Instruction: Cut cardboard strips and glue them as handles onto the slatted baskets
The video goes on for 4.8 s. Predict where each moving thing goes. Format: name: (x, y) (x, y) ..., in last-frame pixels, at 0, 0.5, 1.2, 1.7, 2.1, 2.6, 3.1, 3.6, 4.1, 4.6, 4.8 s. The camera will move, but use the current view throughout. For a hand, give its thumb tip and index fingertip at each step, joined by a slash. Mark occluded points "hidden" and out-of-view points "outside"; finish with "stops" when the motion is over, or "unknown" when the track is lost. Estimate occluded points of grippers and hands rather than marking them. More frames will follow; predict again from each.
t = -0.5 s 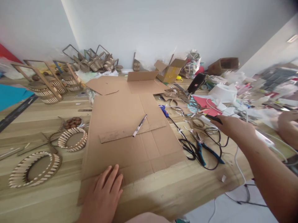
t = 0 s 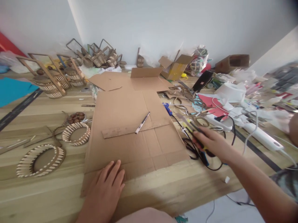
black and yellow utility knife: (196, 140) (180, 154) (171, 156) (161, 158) (160, 159) (158, 159) (158, 160) (160, 160) (162, 159) (158, 160) (157, 160)
left hand: (119, 180)/(122, 172) (115, 174)/(121, 169) (120, 163)/(118, 164) (142, 163)/(143, 146) (142, 163)/(144, 146) unknown
right hand: (193, 130)/(195, 139) (175, 154)/(174, 153) (168, 161)/(164, 160) (160, 160)/(160, 159) (160, 159)/(156, 158) (162, 159)/(158, 158) (162, 159)/(155, 157) (164, 157)/(157, 157) (166, 156)/(160, 156) (165, 157)/(157, 155) (162, 158)/(156, 155)

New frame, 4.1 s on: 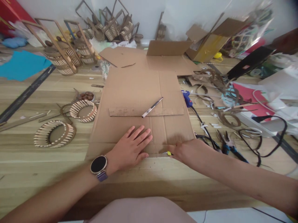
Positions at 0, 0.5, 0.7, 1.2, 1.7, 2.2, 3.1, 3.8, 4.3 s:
black and yellow utility knife: (171, 154) (166, 154) (165, 153) (167, 155) (171, 155) (173, 155) (161, 161) (169, 162) (171, 162)
left hand: (148, 154)/(152, 137) (157, 162)/(162, 141) (158, 162)/(162, 141) unknown
right hand: (177, 152)/(168, 150) (175, 152)/(166, 148) (171, 153)/(164, 148) (174, 153)/(165, 148) (176, 152)/(169, 150) (177, 152)/(170, 149) (172, 159)/(162, 155) (182, 159)/(170, 157) (176, 157)/(170, 155)

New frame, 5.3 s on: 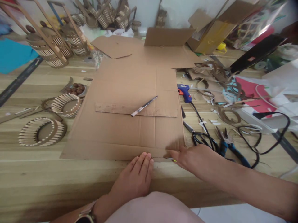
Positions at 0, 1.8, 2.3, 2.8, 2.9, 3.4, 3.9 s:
black and yellow utility knife: (175, 160) hidden hidden hidden (204, 159) (160, 159) (154, 158)
left hand: (147, 172)/(152, 160) (145, 174)/(151, 161) (144, 173)/(151, 160) (142, 175)/(147, 161) (140, 176)/(144, 161) (138, 175)/(142, 162) (139, 174)/(141, 162)

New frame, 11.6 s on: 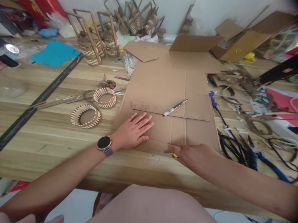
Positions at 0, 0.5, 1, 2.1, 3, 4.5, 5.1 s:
black and yellow utility knife: (176, 156) (188, 156) (202, 155) (157, 150) (202, 156) (160, 156) (167, 157)
large flattened cardboard sheet: (165, 102) (165, 102) (165, 102) (165, 102) (172, 102) (169, 102) (169, 102)

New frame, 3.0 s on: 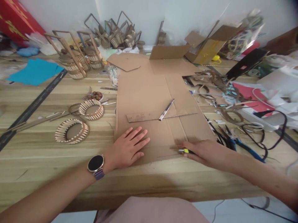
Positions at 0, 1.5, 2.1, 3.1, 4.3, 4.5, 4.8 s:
black and yellow utility knife: (189, 152) (152, 159) (159, 159) hidden (146, 159) stops
left hand: (142, 153)/(149, 139) (142, 153)/(149, 140) (143, 153)/(149, 140) (142, 152)/(149, 139) (140, 147)/(148, 138) stops
right hand: (183, 154)/(181, 151) (168, 156)/(152, 154) (173, 155)/(161, 155) unknown

